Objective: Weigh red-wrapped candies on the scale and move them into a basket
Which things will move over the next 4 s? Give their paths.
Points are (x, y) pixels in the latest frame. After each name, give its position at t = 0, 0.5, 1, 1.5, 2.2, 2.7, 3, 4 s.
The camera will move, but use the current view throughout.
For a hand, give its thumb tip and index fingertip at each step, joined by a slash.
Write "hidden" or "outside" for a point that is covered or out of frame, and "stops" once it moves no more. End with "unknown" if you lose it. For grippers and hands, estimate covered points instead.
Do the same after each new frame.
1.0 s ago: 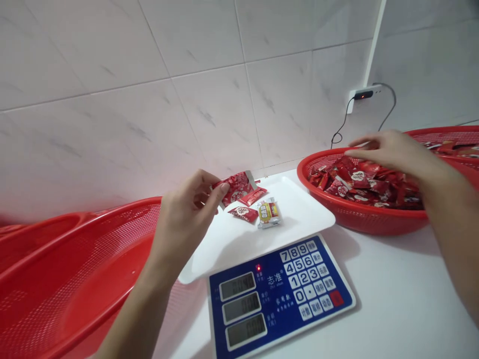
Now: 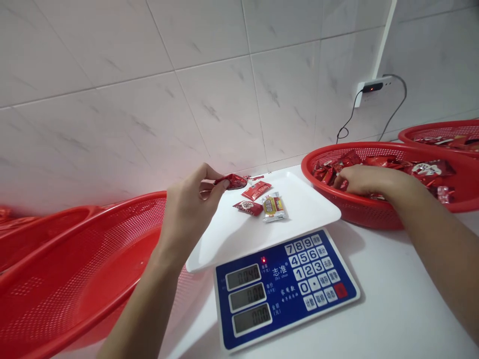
dark red nougat candy with white label: hidden (353, 139) (256, 195) (253, 193) (263, 189) (261, 190) (259, 191) (244, 192)
dark red nougat candy with white label: hidden hidden (272, 175) (292, 154) hidden hidden hidden (300, 143)
left hand: (226, 183)/(225, 184) (247, 191)/(247, 180) (298, 202)/(289, 194) (273, 195)/(265, 199) (270, 195)/(261, 197) (259, 190)/(258, 196) (257, 185)/(259, 200) (243, 190)/(241, 194)

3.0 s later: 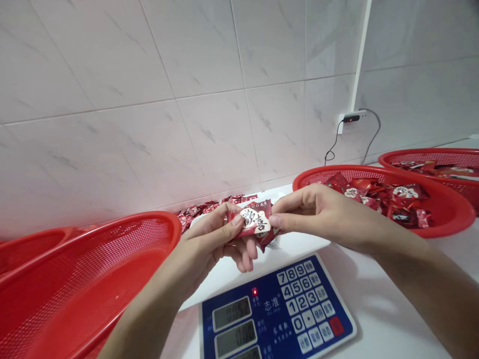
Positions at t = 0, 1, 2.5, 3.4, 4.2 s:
dark red nougat candy with white label: (251, 220) (236, 216) hidden hidden hidden
dark red nougat candy with white label: hidden (290, 171) (272, 192) (261, 226) (255, 207)
left hand: (248, 214)/(250, 229) (236, 215)/(234, 218) (250, 220)/(245, 199) (260, 225)/(273, 227) (257, 219)/(250, 203)
right hand: (261, 231)/(269, 243) (293, 174)/(288, 168) (272, 200)/(266, 187) (259, 228)/(256, 238) (257, 209)/(252, 201)

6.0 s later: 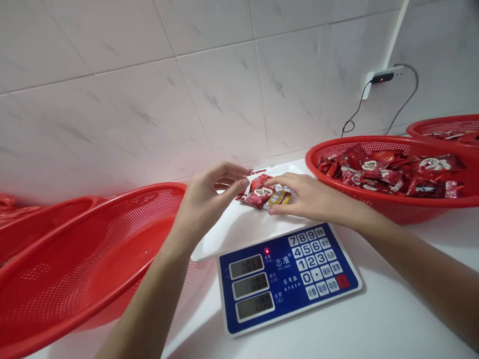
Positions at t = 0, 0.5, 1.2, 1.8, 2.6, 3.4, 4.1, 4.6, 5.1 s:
yellow and white wrapped candy: (279, 198) (300, 169) (350, 179) (382, 186) stops
orange-red candy packet with lettering: hidden hidden (341, 173) (326, 128) (247, 189) stops
left hand: (251, 178)/(250, 177) (250, 171)/(247, 174) (248, 167)/(245, 173) (247, 163)/(245, 164) (245, 175)/(242, 171) (246, 172)/(244, 171) (245, 171)/(243, 169) (238, 172)/(235, 173) (228, 186)/(235, 174)
right hand: (268, 208)/(261, 186) (295, 182)/(286, 161) (347, 187)/(333, 184) (323, 127)/(319, 135) (315, 142)/(316, 134) (312, 146)/(312, 138) (335, 169)/(330, 165) (358, 182)/(357, 189) (367, 145)/(367, 149)

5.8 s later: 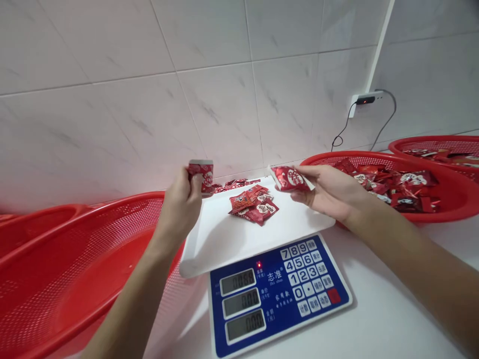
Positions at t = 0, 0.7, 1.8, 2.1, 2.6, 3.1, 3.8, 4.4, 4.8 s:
red candy packet with silver ends: (201, 177) (192, 167) (345, 133) (384, 129) hidden hidden hidden hidden hidden
red candy packet with round white logo: (290, 178) (236, 223) stops
large red packet with gold print: hidden hidden hidden hidden hidden hidden (259, 179) (251, 187) (242, 178)
small dark red and black candy: hidden hidden hidden hidden hidden hidden (276, 168) (277, 174) (292, 160)
left hand: (201, 176)/(202, 182) (197, 161)/(198, 165) (226, 173)/(222, 172) (224, 172)/(220, 174) (240, 187)/(235, 191) (232, 185)/(231, 190) (265, 194)/(257, 181) (259, 191)/(247, 177) (243, 182)/(224, 170)
right hand: (289, 166)/(290, 169) (250, 200)/(248, 178) (330, 126)/(328, 132) (372, 123)/(368, 129) unknown

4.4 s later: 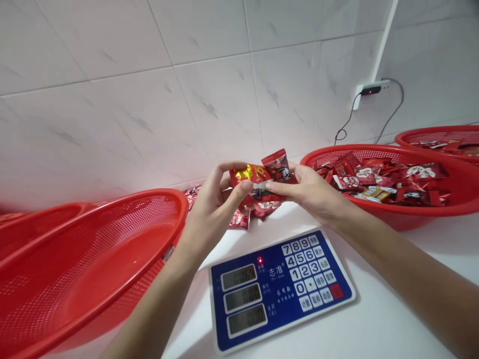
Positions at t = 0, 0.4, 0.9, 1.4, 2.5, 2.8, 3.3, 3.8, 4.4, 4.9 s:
dark red nougat candy with white label: (266, 207) (266, 207) (266, 207) (266, 207) (267, 201) (246, 182) (132, 207) hidden hidden hidden
small red wrapped candy: hidden hidden hidden hidden hidden (256, 193) (256, 193) (256, 193) (259, 203) hidden
orange-red candy packet with lettering: (239, 196) (239, 196) (239, 196) hidden hidden (239, 199) (122, 225) hidden hidden (123, 272)
red candy packet with round white logo: (239, 219) (239, 219) (239, 219) (239, 219) (248, 222) (233, 204) (114, 233) hidden hidden (153, 251)
large red packet with gold print: (251, 182) (241, 172) (233, 168) (338, 132) hidden hidden hidden hidden hidden hidden
small dark red and black candy: (277, 168) (292, 154) (311, 139) (356, 103) hidden hidden hidden hidden hidden hidden
left hand: (259, 185)/(247, 171) (241, 176)/(223, 164) (233, 168)/(210, 157) (287, 183)/(277, 150) (261, 212)/(270, 198) (257, 176)/(255, 178) (152, 190)/(147, 201) (255, 203)/(248, 181) (253, 207)/(265, 207) unknown
right hand: (257, 183)/(262, 172) (271, 167)/(274, 162) (295, 150)/(298, 146) (326, 138)/(328, 132) (336, 161)/(335, 152) (336, 171)/(332, 166) (334, 172)/(331, 166) (331, 174)/(329, 166) (329, 176)/(324, 168) (330, 189)/(315, 180)

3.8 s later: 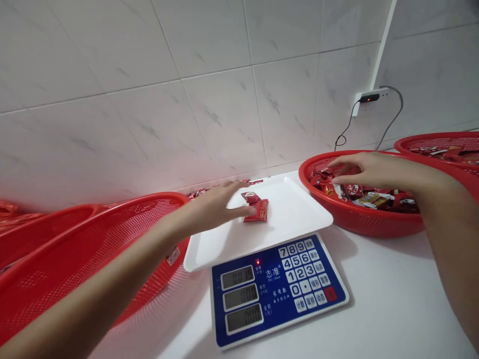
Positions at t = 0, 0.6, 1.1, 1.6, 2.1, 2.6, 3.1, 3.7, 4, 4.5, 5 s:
small red wrapped candy: (250, 197) (256, 208) hidden hidden hidden hidden hidden hidden hidden hidden hidden
flat bright red candy packet: (257, 211) (260, 211) hidden hidden hidden (121, 255) stops
large red packet with gold print: hidden hidden hidden hidden (335, 183) (266, 190) (250, 189) (257, 192) (258, 194) (258, 193) (246, 199)
left hand: (254, 207)/(247, 186) (252, 211)/(264, 211) unknown
right hand: (327, 180)/(326, 172) (325, 182)/(321, 174) (327, 194)/(313, 185) (343, 198)/(338, 201) (340, 175)/(335, 174) (266, 185)/(263, 178) (259, 201)/(254, 196) (260, 201)/(252, 197) (262, 202)/(253, 198) (262, 199)/(251, 197) (302, 157)/(300, 156)

